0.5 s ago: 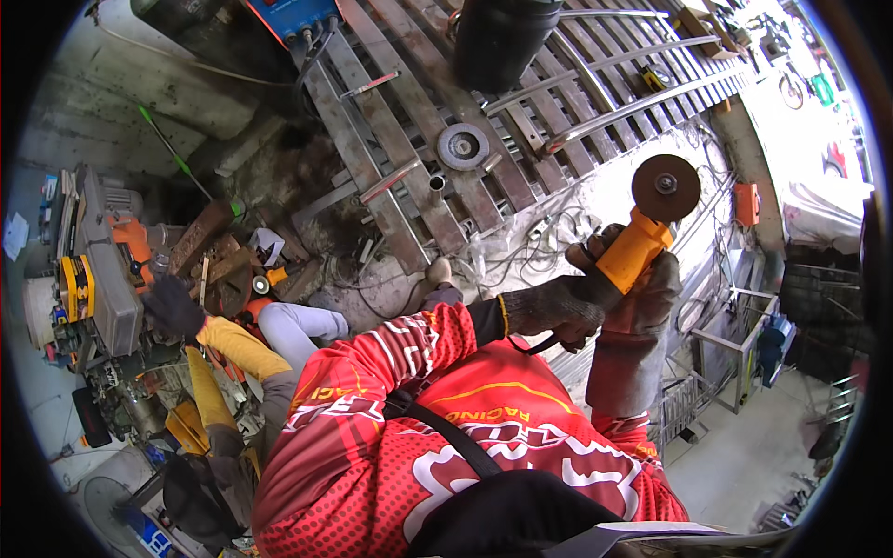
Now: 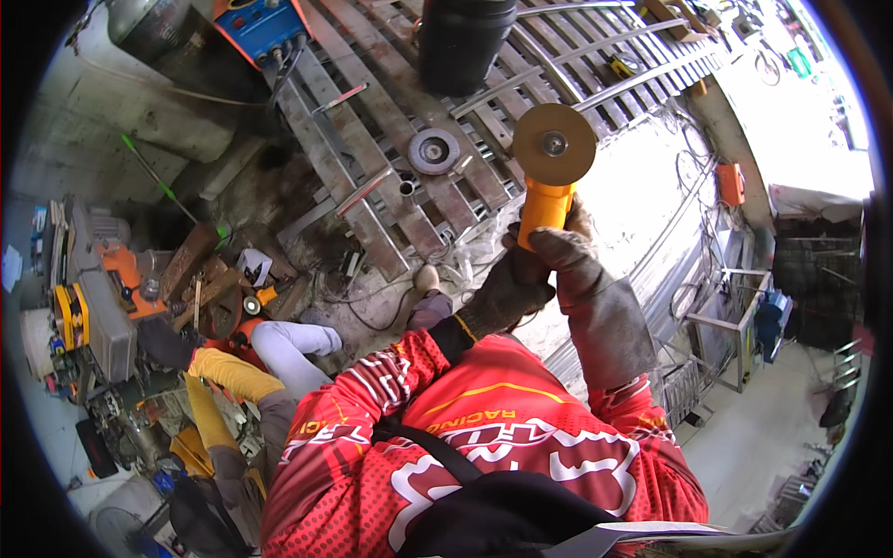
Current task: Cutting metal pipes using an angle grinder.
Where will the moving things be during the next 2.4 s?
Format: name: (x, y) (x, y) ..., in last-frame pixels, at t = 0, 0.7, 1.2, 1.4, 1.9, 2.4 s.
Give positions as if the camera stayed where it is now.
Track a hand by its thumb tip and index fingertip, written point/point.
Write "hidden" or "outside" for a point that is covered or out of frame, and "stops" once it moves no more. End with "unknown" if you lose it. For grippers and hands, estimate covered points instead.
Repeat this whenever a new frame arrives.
orange angle grinder: (550, 184) (490, 144) (485, 141) (487, 141) (486, 144) (540, 172)
short metal pipe: (363, 191) (372, 187) (370, 190) (378, 196) (395, 194) (480, 189)
short metal pipe: (407, 193) (407, 193) (407, 193) (407, 193) (394, 174) (478, 174)
left hand: (560, 284)/(557, 279) (370, 189)/(361, 171) (395, 200)/(381, 182) (419, 213)/(390, 186) (416, 187)/(407, 179) (473, 185)/(471, 168)
right hand: (536, 232)/(546, 193) (485, 189)/(505, 156) (483, 173)/(503, 158) (481, 180)/(502, 158) (482, 195)/(501, 162) (522, 223)/(540, 191)

